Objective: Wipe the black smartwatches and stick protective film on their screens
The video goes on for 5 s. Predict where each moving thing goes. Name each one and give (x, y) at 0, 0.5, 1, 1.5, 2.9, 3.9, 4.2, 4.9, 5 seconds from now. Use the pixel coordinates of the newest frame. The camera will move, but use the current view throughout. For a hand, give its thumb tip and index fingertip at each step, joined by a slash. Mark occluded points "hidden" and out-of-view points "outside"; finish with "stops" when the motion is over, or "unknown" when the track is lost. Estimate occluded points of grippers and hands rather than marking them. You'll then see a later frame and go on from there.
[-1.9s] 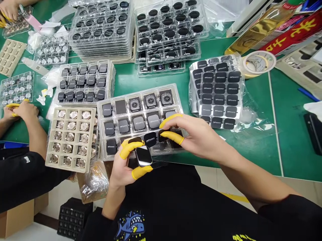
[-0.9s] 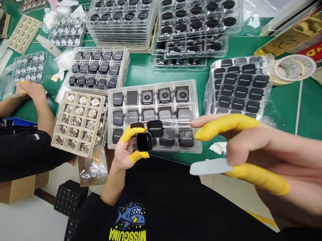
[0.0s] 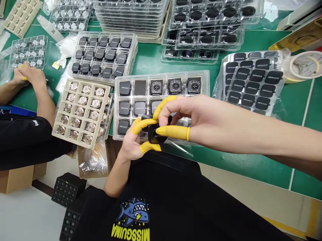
black smartwatch: (153, 135) (153, 134) (153, 134) (153, 135) (154, 135) (151, 131) (150, 85) (139, 86) (139, 86)
clear film backing strip: (171, 145) (171, 146) (171, 147) (170, 147) (166, 161) (162, 151) (156, 136) (146, 145) (147, 145)
black protective film with logo: (159, 135) (158, 135) (157, 134) (157, 135) (155, 135) (151, 131) (150, 85) (139, 86) (139, 86)
black protective film with logo: hidden hidden hidden hidden hidden hidden (146, 136) (137, 142) (138, 141)
left hand: (158, 156)/(152, 123) (156, 153)/(150, 122) (155, 154)/(149, 123) (154, 155)/(149, 123) (154, 151)/(149, 124) (153, 143)/(142, 120) (139, 145)/(132, 129) (124, 143)/(120, 137) (125, 144)/(123, 138)
right hand: (159, 130)/(164, 133) (155, 131)/(161, 133) (154, 130)/(160, 132) (154, 129)/(159, 131) (149, 140)/(158, 131) (137, 125)/(149, 131) (142, 78)/(147, 83) (150, 89)/(154, 86) (152, 92)/(155, 85)

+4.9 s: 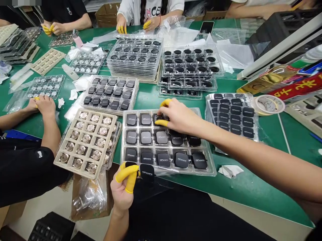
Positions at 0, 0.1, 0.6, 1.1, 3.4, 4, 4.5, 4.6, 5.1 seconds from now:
black smartwatch: (159, 118) (159, 118) (165, 117) (177, 185) hidden (179, 175) (178, 174) (177, 172) (176, 171)
clear film backing strip: (157, 175) (158, 175) (161, 163) (167, 161) hidden (194, 162) (193, 166) (193, 167) (193, 172)
black protective film with logo: (147, 172) (148, 171) (150, 163) (166, 162) hidden (186, 159) (187, 164) (187, 165) (188, 170)
small white wiping cloth: (230, 171) (230, 171) (230, 171) (230, 171) (230, 171) (236, 170) (181, 183) (177, 180) (208, 175)
left hand: (134, 173)/(129, 166) (136, 174)/(133, 168) (139, 171)/(145, 169) (169, 196)/(163, 176) unknown
right hand: (154, 120)/(157, 117) (156, 122)/(158, 116) (159, 120)/(158, 110) (177, 214)/(166, 181) (280, 149)/(287, 144) (240, 175)/(236, 171) (194, 193)/(177, 195) (192, 192)/(174, 193) (215, 184)/(196, 181)

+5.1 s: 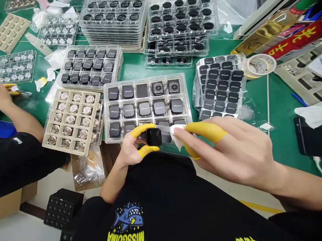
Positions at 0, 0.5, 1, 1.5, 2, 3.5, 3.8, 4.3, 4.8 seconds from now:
clear film backing strip: (169, 136) (169, 138) (169, 140) (169, 142) (170, 143) (171, 136) (166, 132) (167, 136) (162, 134)
small white wiping cloth: (178, 135) (151, 136) (169, 131) (150, 144) (168, 131) (181, 144) (168, 147) (162, 120) (167, 143)
left hand: (158, 150)/(154, 127) (157, 151)/(155, 128) (156, 154)/(152, 128) (156, 155)/(155, 129) (157, 154)/(154, 128) (155, 156)/(152, 129) (154, 156)/(152, 129) (153, 152)/(150, 127) (154, 155)/(150, 128)
right hand: (183, 141)/(167, 142) (157, 144)/(158, 146) (177, 131)/(165, 132) (159, 151)/(149, 150) (176, 134)/(166, 135) (194, 143)/(176, 146) (178, 151)/(167, 151) (170, 126)/(161, 130) (173, 146)/(163, 149)

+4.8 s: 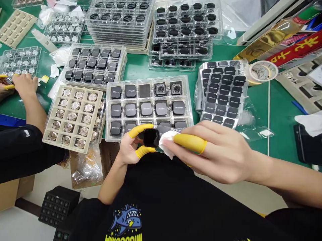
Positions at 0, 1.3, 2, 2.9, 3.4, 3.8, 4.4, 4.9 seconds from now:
black smartwatch: (151, 138) (164, 147) (151, 149) (154, 149) (157, 144) (154, 142) stops
clear film backing strip: (163, 134) (186, 143) (178, 140) (173, 140) (171, 136) (171, 152) (170, 155) (170, 156)
black protective film with logo: (162, 133) (178, 141) (172, 138) (175, 143) (177, 152) (160, 144) (157, 142) (156, 142)
small white wiping cloth: (168, 143) (230, 138) stops
left hand: (154, 155)/(151, 127) (167, 162)/(162, 133) (152, 165)/(151, 138) (156, 164)/(154, 137) (159, 161)/(155, 132) (157, 158)/(152, 131) stops
right hand: (174, 146)/(164, 148) (227, 141)/(233, 129) (177, 142)/(177, 139) (181, 134)/(175, 142) (185, 146)/(187, 151) (160, 138)/(165, 144) (158, 135)/(161, 141) (157, 135)/(160, 141)

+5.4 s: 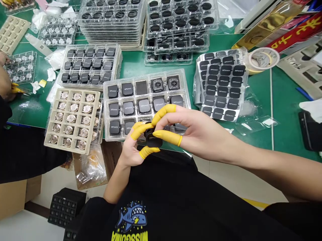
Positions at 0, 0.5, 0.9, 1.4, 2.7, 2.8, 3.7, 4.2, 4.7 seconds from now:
black smartwatch: (153, 138) (153, 137) (154, 141) (145, 92) (141, 86) stops
black smartwatch: (157, 85) (157, 85) (157, 85) hidden (159, 79) (164, 84) (152, 139) (158, 149) (158, 149)
clear film backing strip: (170, 153) (167, 163) (167, 158) (149, 141) (149, 141) (148, 140) (147, 136) (148, 146) (147, 147)
black protective film with logo: (154, 139) (153, 137) (154, 141) (145, 92) (141, 86) stops
left hand: (156, 157)/(149, 126) (155, 153)/(150, 126) (159, 155)/(150, 127) (137, 142)/(126, 126) (134, 142)/(138, 138) (134, 141)/(140, 138) (149, 147)/(150, 135) (162, 163)/(158, 135) (166, 164)/(158, 137)
right hand: (155, 132)/(158, 137) (151, 144)/(152, 130) (145, 132)/(153, 133) (141, 88)/(141, 92) (153, 87)/(154, 77) (152, 93)/(155, 86) (156, 140)/(149, 137) (158, 145)/(163, 144) (164, 147)/(170, 151)

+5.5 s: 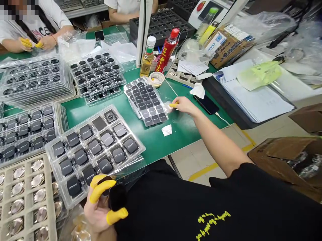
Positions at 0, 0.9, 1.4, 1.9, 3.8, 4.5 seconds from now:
black smartwatch: (118, 197) (114, 190) (109, 197) (112, 191) (108, 196) (105, 195)
clear film backing strip: (126, 174) (124, 171) (115, 182) (119, 181) (115, 179) (113, 177)
small white wiping cloth: (167, 131) (162, 137) (110, 201) (115, 194) (116, 193) hidden
left hand: (125, 208)/(112, 184) (128, 209)/(109, 177) (122, 218)/(109, 184) (119, 212)/(110, 180) (112, 226)/(105, 181) (110, 223)/(99, 182)
right hand: (167, 104)/(170, 101) (161, 136)/(162, 134) (121, 206)/(109, 204) (125, 204)/(118, 206) (128, 205)/(115, 214) unknown

